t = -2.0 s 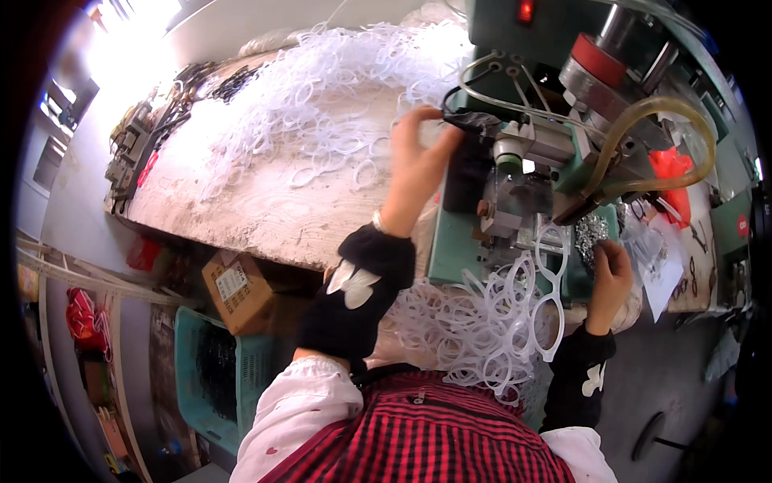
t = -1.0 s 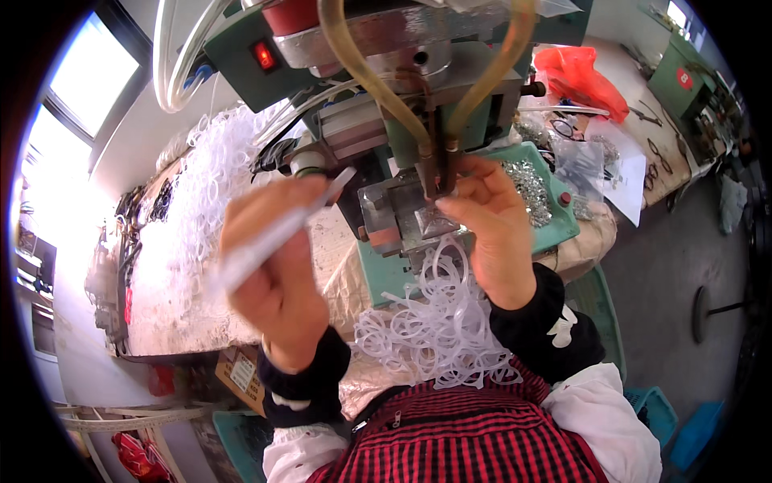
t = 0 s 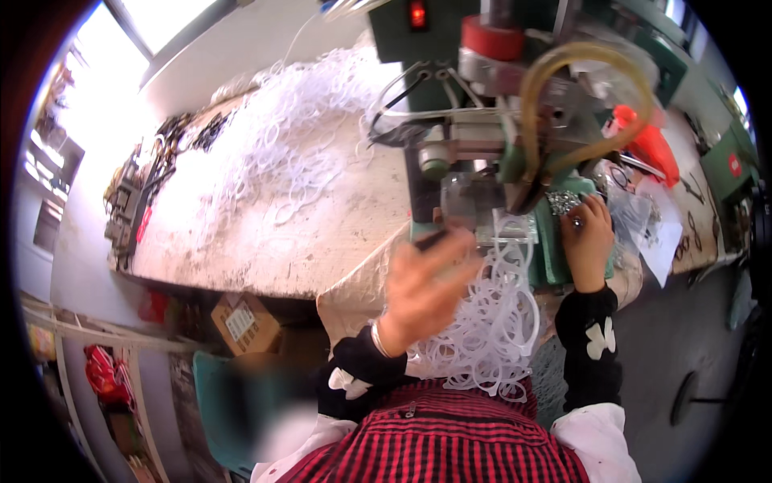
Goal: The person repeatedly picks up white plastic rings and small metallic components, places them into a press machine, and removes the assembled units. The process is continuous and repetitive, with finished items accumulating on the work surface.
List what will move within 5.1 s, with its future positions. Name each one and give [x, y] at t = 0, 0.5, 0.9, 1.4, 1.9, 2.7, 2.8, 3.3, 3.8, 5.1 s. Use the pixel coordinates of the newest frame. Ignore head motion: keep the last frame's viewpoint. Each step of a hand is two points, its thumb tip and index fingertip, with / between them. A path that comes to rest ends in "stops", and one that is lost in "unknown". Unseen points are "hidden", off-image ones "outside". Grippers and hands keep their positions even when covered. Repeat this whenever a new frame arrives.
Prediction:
white plastic eyeglass frame: hidden hidden hidden [313, 178] [516, 267] [521, 282] [521, 282] [521, 282] [521, 282] hidden
white plastic eyeglass frame: hidden hidden hidden hidden hidden hidden hidden hidden [324, 235] [524, 282]
small tangle of white eyeglass frames: [482, 332] [482, 332] [482, 332] [482, 332] [482, 332] [482, 332] [491, 352] stops
left hand: [453, 262]/[463, 242] [404, 139]/[400, 132] [290, 174]/[284, 168] [320, 189]/[318, 189] [491, 296]/[512, 292] [474, 382]/[462, 321] [495, 406]/[500, 347] [422, 335]/[438, 320] [315, 220]/[315, 225] [501, 297]/[534, 284]
right hand: [571, 215]/[576, 209] [578, 210]/[577, 206] [584, 255]/[585, 246] [527, 211]/[540, 177] [572, 227]/[578, 216] [602, 228]/[602, 221] [593, 228]/[594, 219] [605, 261]/[607, 254] [527, 215]/[539, 184] [564, 214]/[566, 208]

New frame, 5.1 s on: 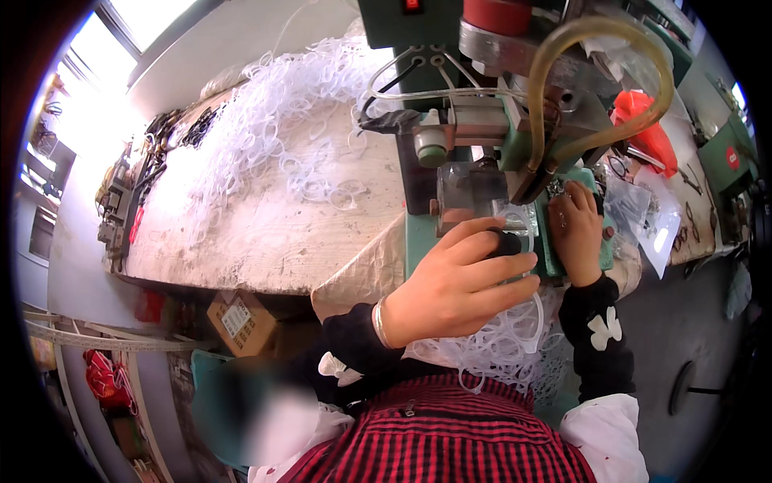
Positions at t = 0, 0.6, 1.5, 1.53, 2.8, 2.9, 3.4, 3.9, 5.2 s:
white plastic eyeglass frame: [521, 278] [477, 276] stops
white plastic eyeglass frame: hidden hidden [340, 229] [345, 230] [516, 278] [516, 278] [516, 278] [516, 278] hidden
left hand: [498, 293]/[533, 280] [327, 210]/[330, 204] [336, 214]/[352, 220] [332, 207]/[354, 215] [447, 268]/[445, 261] [399, 208]/[385, 186] [391, 134]/[381, 132] [337, 189]/[330, 183] [516, 300]/[504, 293]
right hand: [560, 206]/[562, 199] [563, 202]/[564, 191] [522, 206]/[535, 179] [523, 205]/[536, 178] [585, 218]/[583, 208] [583, 216]/[583, 206] [583, 217]/[585, 208] [536, 205]/[546, 181] [577, 209]/[579, 204]

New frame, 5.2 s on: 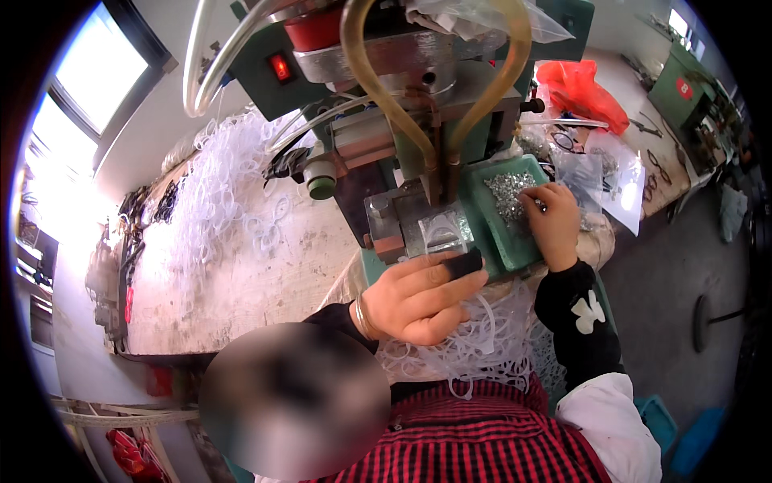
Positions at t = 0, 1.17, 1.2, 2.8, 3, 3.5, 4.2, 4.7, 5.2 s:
white plastic eyeglass frame: [456, 275] [487, 283] [487, 283] hidden hidden hidden hidden hidden hidden
white plastic eyeglass frame: hidden hidden hidden [254, 264] [254, 264] [262, 246] [273, 225] [456, 278] [457, 288]
left hand: [467, 308]/[448, 305] [268, 221]/[260, 213] [270, 221]/[263, 213] [387, 280]/[377, 258] [365, 260]/[356, 243] [278, 231]/[274, 224] [270, 223]/[271, 222] [448, 305]/[472, 289] [433, 324]/[434, 303]
right hand: [524, 200]/[526, 195] [561, 247]/[560, 238] [554, 245]/[553, 236] [537, 200]/[536, 196] [523, 194]/[521, 187] [561, 234]/[562, 227] [450, 221]/[460, 180] [508, 210]/[514, 192] [522, 200]/[522, 195]

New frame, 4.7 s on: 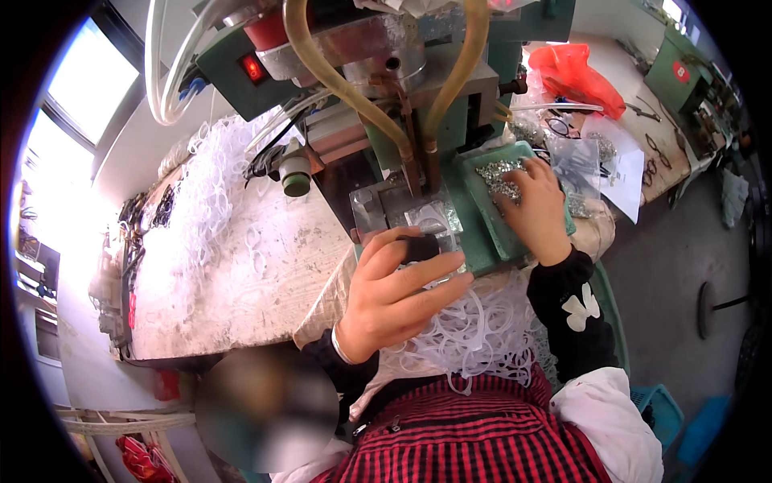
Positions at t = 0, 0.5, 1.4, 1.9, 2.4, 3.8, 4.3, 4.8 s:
white plastic eyeglass frame: [256, 246] [256, 246] [270, 238] [280, 255] [441, 265] [442, 277] [442, 277] hidden
large heap of white eyeglass frames: [211, 187] [211, 187] [211, 187] [211, 187] [211, 187] [229, 185] [221, 200] [221, 200]
left hand: [437, 296]/[460, 279] [423, 316]/[422, 294] [261, 242]/[263, 240] [254, 265]/[263, 244] [434, 292]/[455, 278] [271, 194]/[263, 191] [304, 248]/[307, 229] [207, 227]/[213, 210]
right hand: [500, 195]/[505, 176] [515, 185]/[515, 179] [506, 221]/[502, 207] [439, 206]/[447, 162] [502, 195]/[503, 178] [531, 192]/[531, 183] [437, 204]/[449, 163] [436, 206]/[453, 158]

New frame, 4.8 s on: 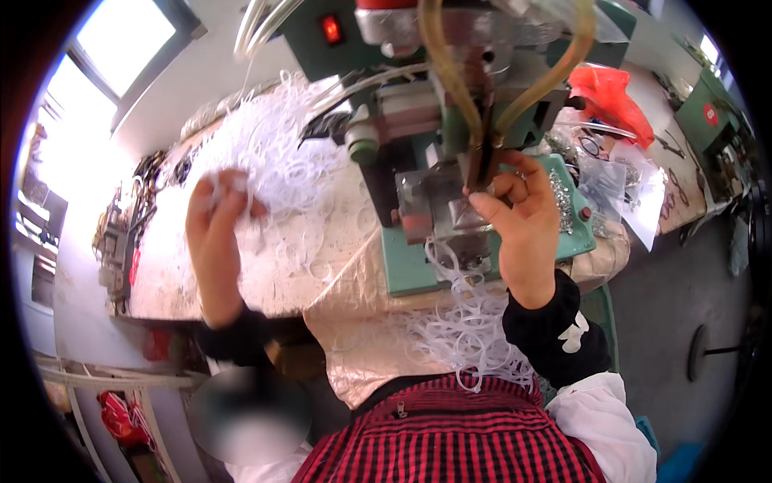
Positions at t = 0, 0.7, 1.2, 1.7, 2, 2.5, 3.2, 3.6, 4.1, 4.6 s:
white plastic eyeglass frame: [247, 199] [452, 290] [471, 270] [470, 269] [474, 272] [474, 272] hidden hidden hidden hidden
white plastic eyeglass frame: [251, 208] [508, 308] [514, 275] [493, 257] [488, 268] [485, 318] [423, 322] [465, 258] [475, 269] [475, 269]
left hand: [229, 196]/[237, 179] [460, 274]/[481, 277] [489, 255]/[503, 276] [463, 314]/[464, 257] [470, 330]/[453, 252] [473, 301]/[482, 299] [451, 327]/[458, 312] [456, 289]/[486, 279] [400, 321]/[416, 310] [307, 226]/[290, 228]
right hand: [469, 201]/[489, 157] [509, 193]/[509, 165] [542, 188]/[544, 185] [549, 194]/[546, 186] [543, 181]/[539, 171] [538, 223]/[537, 212] [464, 207]/[474, 159] [531, 200]/[535, 190] [540, 188]/[539, 180] [522, 190]/[521, 180]

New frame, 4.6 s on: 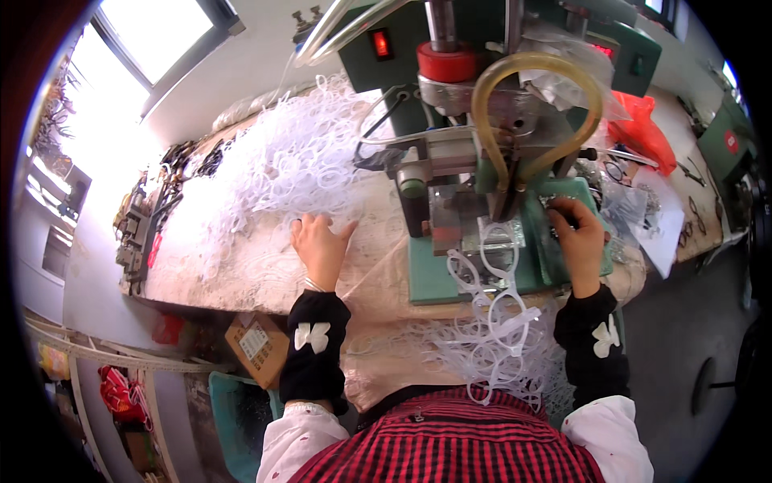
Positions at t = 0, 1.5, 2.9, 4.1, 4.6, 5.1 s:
white plastic eyeglass frame: hidden hidden [357, 207] [502, 286] [518, 288] [518, 288]
left hand: [345, 224]/[327, 224] [495, 301]/[519, 293] [365, 211]/[363, 213] [491, 304]/[516, 291] [253, 277]/[250, 266] [317, 256]/[317, 247]
right hand: [556, 215]/[556, 206] [567, 229]/[572, 221] [540, 229]/[546, 209] [560, 231]/[565, 224] [575, 217]/[575, 211] [597, 253]/[600, 243]

